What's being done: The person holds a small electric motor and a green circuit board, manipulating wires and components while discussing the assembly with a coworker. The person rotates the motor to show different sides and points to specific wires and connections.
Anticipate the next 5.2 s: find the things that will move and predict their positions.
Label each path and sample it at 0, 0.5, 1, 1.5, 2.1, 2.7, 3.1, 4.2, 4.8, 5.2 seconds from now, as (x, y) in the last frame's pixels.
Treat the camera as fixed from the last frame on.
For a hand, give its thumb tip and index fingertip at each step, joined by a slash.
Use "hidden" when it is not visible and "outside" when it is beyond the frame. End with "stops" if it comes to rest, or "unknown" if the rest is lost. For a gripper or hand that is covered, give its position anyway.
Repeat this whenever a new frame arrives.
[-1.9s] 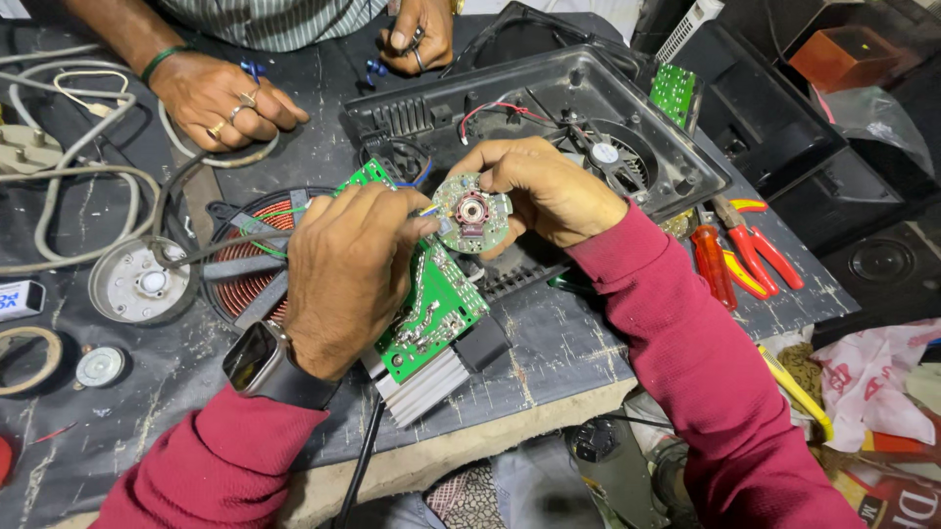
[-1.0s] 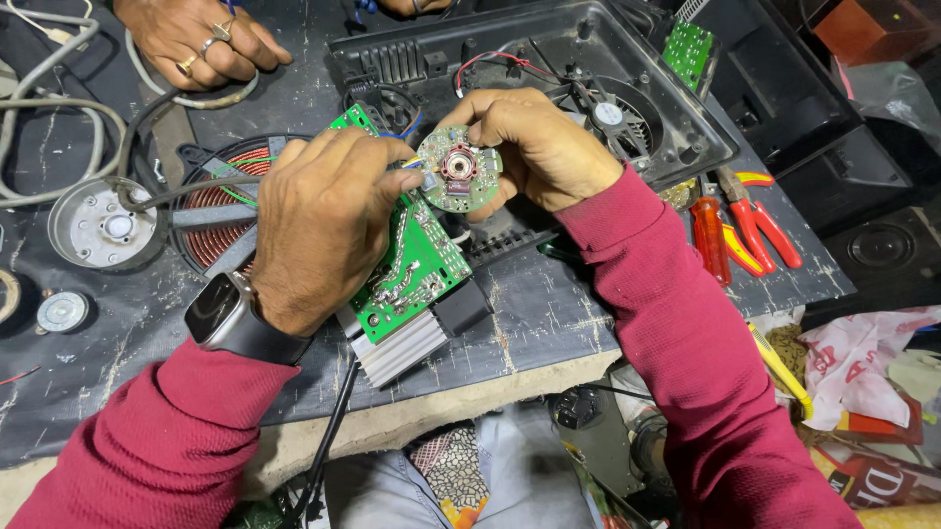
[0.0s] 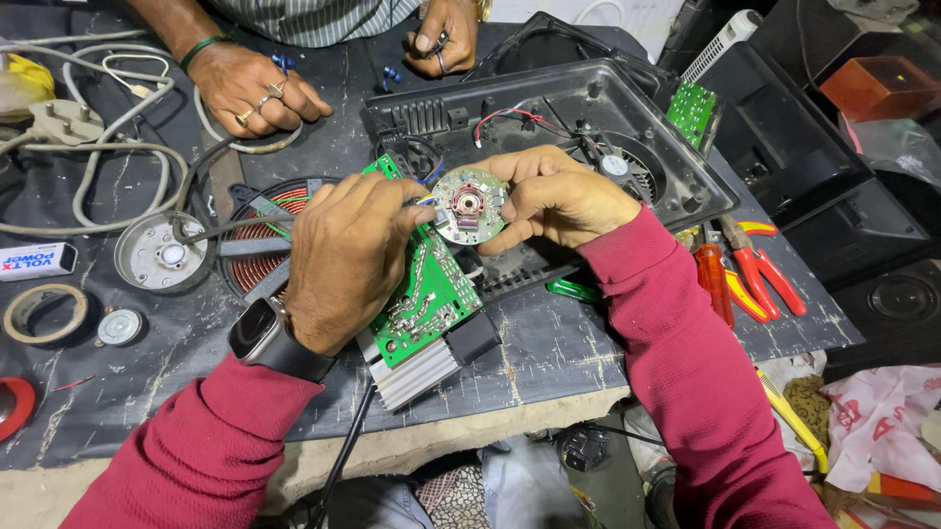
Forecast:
black sleeved motor cable: (253, 222) (252, 225) (251, 218) (243, 225) (241, 223) (230, 220) (230, 223) (233, 214) (243, 217) (242, 216)
left hand: (431, 213)/(417, 198) (428, 214)/(415, 195) (425, 215)/(414, 194) (429, 217)/(417, 205) (427, 219)/(418, 203) (425, 212)/(421, 193) (420, 207)/(420, 190) (435, 224)/(434, 193) (432, 228)/(430, 204) (434, 223)/(422, 176)
right hand: (514, 210)/(454, 182) (515, 210)/(450, 186) (513, 218)/(451, 189) (513, 216)/(451, 186) (517, 214)/(459, 184) (509, 174)/(461, 188) (504, 163)/(468, 180) (504, 154)/(471, 182) (490, 158)/(476, 194) (493, 156)/(474, 189)

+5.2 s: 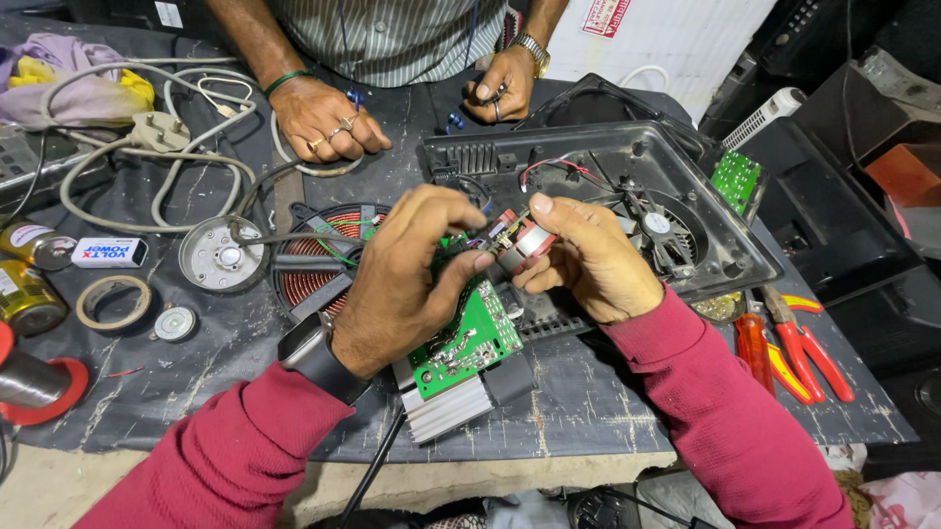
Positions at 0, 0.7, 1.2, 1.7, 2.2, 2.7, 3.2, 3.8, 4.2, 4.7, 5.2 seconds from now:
small motor with round circuit board: (520, 240) (534, 240) (528, 241) (523, 234) (524, 238) (524, 238) (515, 233) (516, 225) (512, 224) (539, 214) (542, 225)
black sleeved motor cable: (315, 235) (316, 228) (300, 234) (293, 235) (304, 235) (307, 234) (303, 235) (301, 226) (301, 228) (310, 212) (323, 217)
left hand: (485, 258)/(480, 214) (486, 271)/(497, 218) (488, 264)/(475, 243) (487, 261)/(474, 225) (486, 275)/(498, 213) (480, 269)/(493, 209) (482, 264)/(477, 184) (466, 250)/(478, 184) (462, 242)/(477, 188) (449, 264)/(494, 236) (464, 275)/(501, 254)
right hand: (544, 201)/(521, 230) (564, 194)/(521, 222) (566, 184)/(515, 229) (569, 203)/(522, 227) (562, 187)/(522, 236) (562, 183)/(521, 229) (559, 199)/(511, 241) (558, 187)/(504, 231) (557, 188)/(500, 231) (567, 256)/(533, 183) (553, 272)/(531, 181)

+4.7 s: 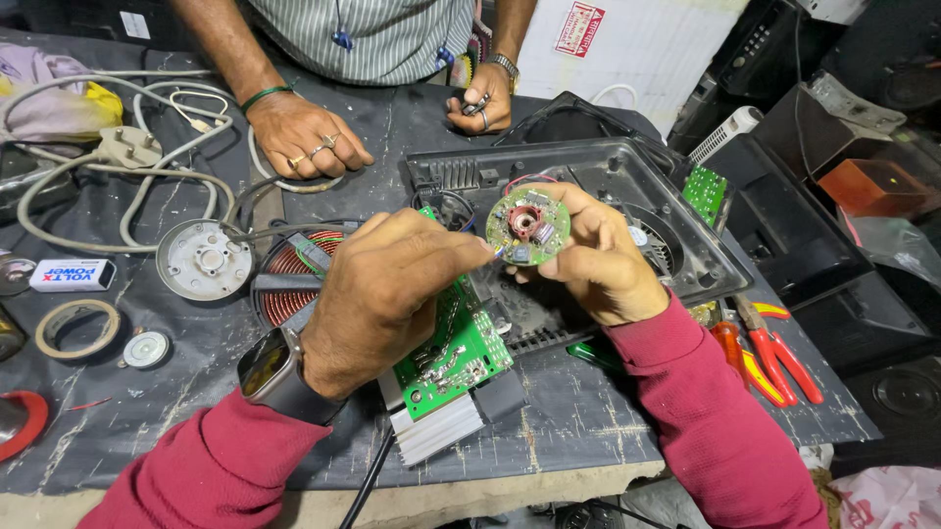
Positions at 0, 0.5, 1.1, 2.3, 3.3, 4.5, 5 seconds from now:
small motor with round circuit board: (528, 228) (531, 239) (538, 245) (541, 259) (592, 246) (576, 270) (549, 241)
black sleeved motor cable: (297, 229) (309, 234) (314, 228) (322, 233) (461, 244) (426, 246) (438, 228)
round metal motor cover: (204, 260) (204, 260) (204, 260) (204, 260) (256, 252) hidden hidden
left hand: (439, 279)/(486, 251) (454, 290)/(492, 268) (448, 287)/(486, 261) (448, 279)/(487, 260) (428, 252)/(443, 236) (387, 273)/(379, 252) (402, 244)/(411, 221)
right hand: (556, 269)/(520, 197) (542, 285)/(518, 195) (542, 291)/(529, 205) (543, 301)/(525, 225) (604, 288)/(571, 221) (609, 281)/(581, 224) (565, 261)/(556, 216)

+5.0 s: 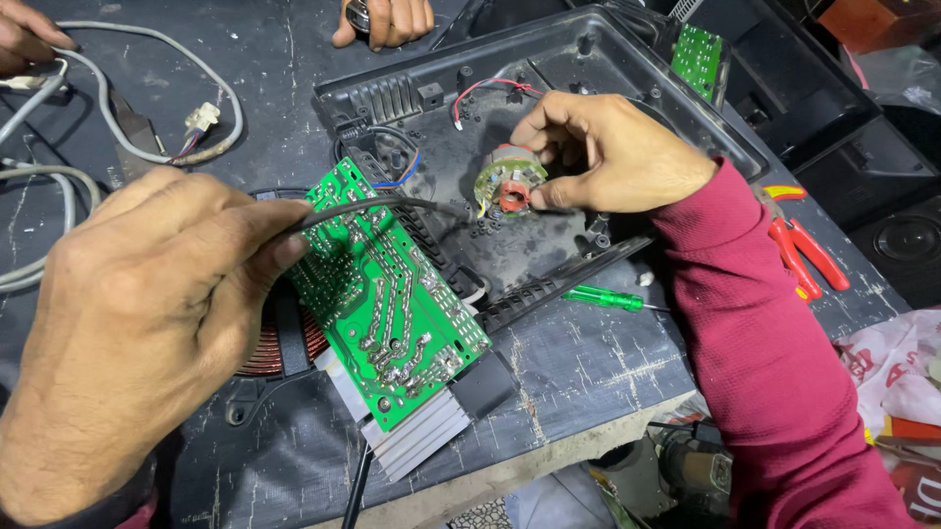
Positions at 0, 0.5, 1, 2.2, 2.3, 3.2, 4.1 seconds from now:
small motor with round circuit board: (510, 182) (497, 185) (496, 180) (490, 177) (486, 180) stops
black sleeved motor cable: (350, 207) (348, 211) (327, 227) stops
left hand: (296, 246)/(298, 213) (302, 255)/(301, 214) (192, 166)/(185, 167) (216, 177)/(195, 196) (218, 180)/(197, 198) (132, 138)/(132, 181) (114, 143)/(112, 170)
right hand: (534, 204)/(513, 148) (525, 202)/(472, 138) (521, 196)/(468, 128) (516, 201)/(469, 124) (514, 208)/(466, 131) (518, 215)/(463, 145) (515, 211)/(462, 143)

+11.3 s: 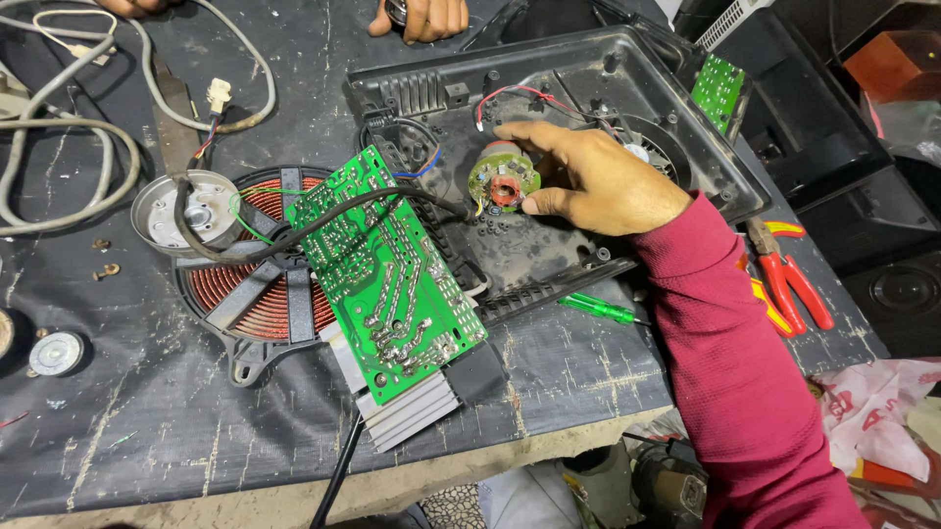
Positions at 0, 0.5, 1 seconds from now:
small motor with round circuit board: (503, 179) (470, 184) (416, 186)
right hand: (530, 208)/(500, 130) (504, 210)/(465, 127) (475, 198)/(429, 140)

